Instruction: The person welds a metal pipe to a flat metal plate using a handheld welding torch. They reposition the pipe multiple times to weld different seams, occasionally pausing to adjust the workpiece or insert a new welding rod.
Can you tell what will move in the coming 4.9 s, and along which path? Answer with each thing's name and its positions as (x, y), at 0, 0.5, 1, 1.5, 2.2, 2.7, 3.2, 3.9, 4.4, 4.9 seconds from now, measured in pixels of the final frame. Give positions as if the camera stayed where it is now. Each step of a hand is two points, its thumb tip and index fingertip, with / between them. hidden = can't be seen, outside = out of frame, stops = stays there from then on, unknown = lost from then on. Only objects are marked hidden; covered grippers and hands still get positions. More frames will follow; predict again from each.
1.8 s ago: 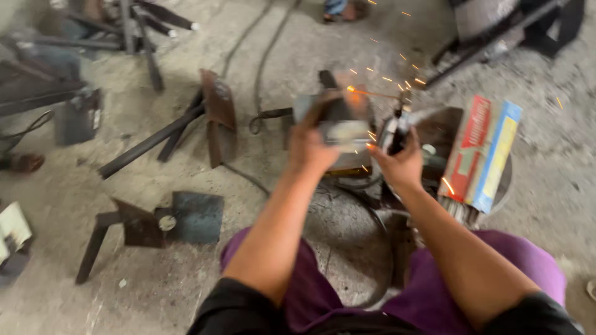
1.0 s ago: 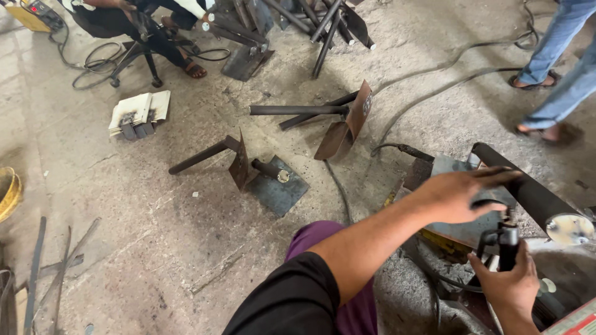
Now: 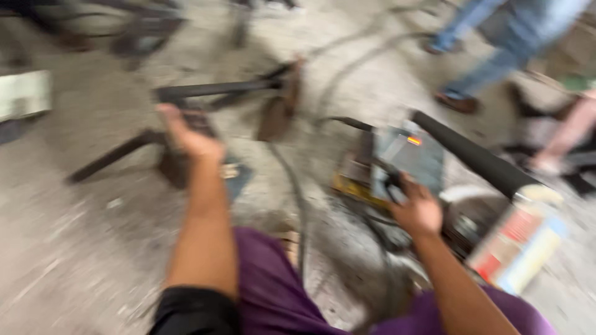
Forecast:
black welding torch (electrode holder): (395, 183) (383, 179) (384, 174) (384, 175) (383, 174) (384, 175) (384, 175) (380, 173) (377, 172) (383, 178)
left hand: (161, 104)/(171, 92) (150, 107)/(146, 82) (182, 102)/(163, 78) (189, 97)/(169, 77) (190, 96)/(170, 76) (195, 98)/(173, 75) (209, 96)/(186, 74) (230, 96)/(206, 68) (251, 96)/(224, 63) (413, 153)/(430, 125)
right hand: (385, 198)/(404, 170) (380, 203)/(395, 170) (383, 202)/(397, 168) (382, 202)/(397, 167) (380, 203)/(397, 168) (378, 203)/(397, 169) (379, 202)/(397, 168) (376, 201)/(394, 166) (375, 198)/(393, 164) (379, 204)/(396, 169)

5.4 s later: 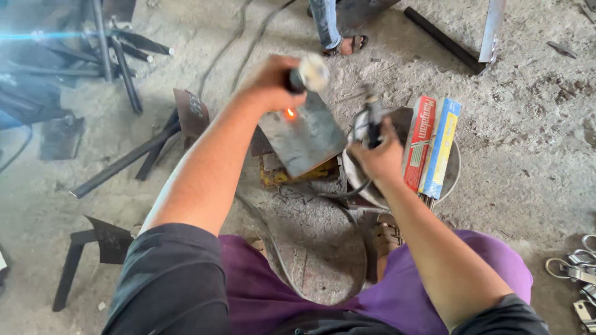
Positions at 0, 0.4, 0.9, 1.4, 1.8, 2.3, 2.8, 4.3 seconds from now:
metal pipe with attached flat plate: (302, 82) (219, 96) (210, 138) (203, 141) stops
black welding torch (electrode holder): (373, 124) (381, 103) (338, 130) (331, 130) stops
left hand: (309, 93)/(308, 76) (213, 73)/(191, 78) (205, 132)/(191, 131) (194, 139)/(187, 138) stops
right hand: (352, 145)/(381, 118) (357, 130)/(393, 90) (327, 159)/(347, 112) (321, 157)/(342, 114) (321, 157)/(340, 115) stops

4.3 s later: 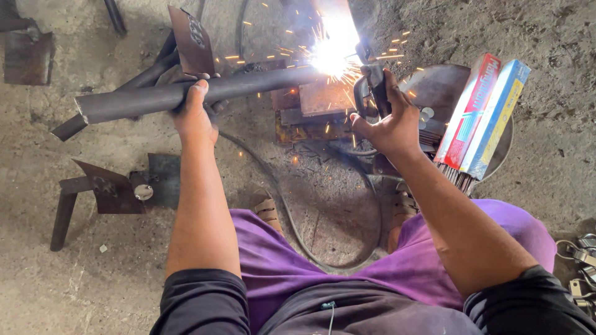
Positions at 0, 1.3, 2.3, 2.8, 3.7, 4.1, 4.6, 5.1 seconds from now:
metal pipe with attached flat plate: (219, 88) (216, 89) (235, 67) (239, 63) (243, 60) (246, 58) (248, 56) (250, 56)
black welding torch (electrode holder): (374, 87) (372, 87) (383, 81) (385, 82) (384, 86) (382, 88) (380, 88) (377, 91)
left hand: (202, 84)/(191, 78) (200, 85)/(189, 80) (232, 54)/(210, 49) (239, 50)/(222, 46) (243, 45)/(216, 40) (244, 51)/(196, 31) (246, 40)/(222, 39) (249, 39)/(231, 38)
right hand: (354, 118)/(386, 69) (353, 118)/(382, 69) (366, 114)/(396, 64) (369, 114)/(399, 64) (368, 117)/(397, 68) (368, 118)/(398, 67) (367, 120)/(397, 69) (363, 121)/(391, 71)

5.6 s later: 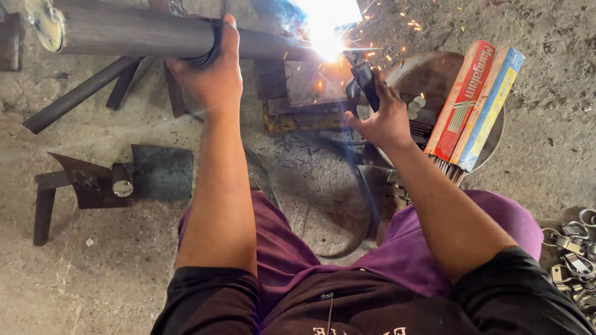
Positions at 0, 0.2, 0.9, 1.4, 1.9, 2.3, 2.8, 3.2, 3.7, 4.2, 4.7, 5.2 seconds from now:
metal pipe with attached flat plate: (233, 42) (235, 42) (247, 38) (253, 37) (261, 36) (256, 36) stops
black welding torch (electrode holder): (364, 84) (364, 87) (362, 96) (355, 101) (353, 101) (354, 99) (355, 102) (352, 104) (349, 107) (349, 107) (349, 107) (378, 85)
left hand: (229, 19)/(198, 19) (233, 26)/(206, 27) (250, 16)/(235, 27) (263, 17)/(241, 23) (269, 11)/(246, 22) (261, 13)/(247, 30) (262, 13)/(240, 26) (260, 14)/(242, 27) (262, 12)/(247, 32) (265, 14)/(243, 29) (265, 14)/(240, 24) (264, 18)/(248, 38)
right hand: (349, 116)/(378, 65) (348, 118)/(379, 68) (342, 122)/(375, 79) (335, 126)/(366, 87) (330, 125)/(367, 86) (326, 123)/(365, 86) (324, 122)/(356, 94) (307, 119)/(345, 83) (313, 125)/(349, 103) (315, 123)/(343, 105) (314, 121)/(338, 103) (344, 93)/(381, 74)

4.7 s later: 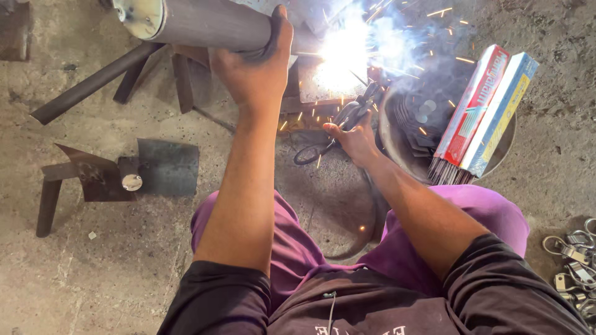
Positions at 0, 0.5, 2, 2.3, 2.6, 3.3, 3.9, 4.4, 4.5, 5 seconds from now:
metal pipe with attached flat plate: (274, 33) (271, 38) (351, 157) (354, 157) (356, 157) (358, 160) (355, 159) stops
black welding torch (electrode holder): (359, 109) (389, 87) (388, 73) (389, 69) (390, 69) (390, 70) (400, 67) (404, 64) (405, 64) (394, 72)
left hand: (284, 12)/(257, 22) (283, 17)/(266, 36) (358, 191)/(365, 185) (360, 193)/(371, 185) (363, 193)/(375, 185) (363, 195)/(375, 187) (362, 191)/(372, 183) (362, 191)/(375, 181) stops
right hand: (324, 121)/(348, 104) (355, 95)/(393, 77) (380, 112)/(399, 56) (382, 109)/(400, 55) (382, 107)/(402, 54) (385, 107)/(399, 56) (384, 103)/(412, 55) (386, 103)/(408, 64) (388, 103)/(414, 61) (385, 108)/(402, 59)

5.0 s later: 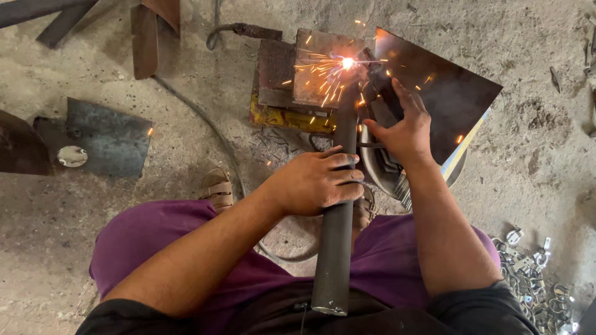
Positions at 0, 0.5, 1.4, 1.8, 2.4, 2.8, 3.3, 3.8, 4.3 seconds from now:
metal pipe with attached flat plate: (342, 167) (337, 169) (334, 172) (330, 176) stops
black welding torch (electrode holder): (385, 89) (398, 87) (402, 102) (390, 114) (387, 113) (387, 111) (386, 113) (386, 112) (390, 109)
left hand: (346, 200)/(359, 190) (341, 199)/(354, 188) (337, 210)/(349, 200) (329, 213)/(340, 206) stops
right hand: (368, 122)/(395, 79) (376, 117)/(413, 78) (380, 127)/(420, 96) (372, 140)/(402, 103) (369, 138)/(399, 103) (372, 137)/(402, 101) (372, 137)/(402, 102) (370, 136)/(399, 101) (374, 136)/(403, 100)

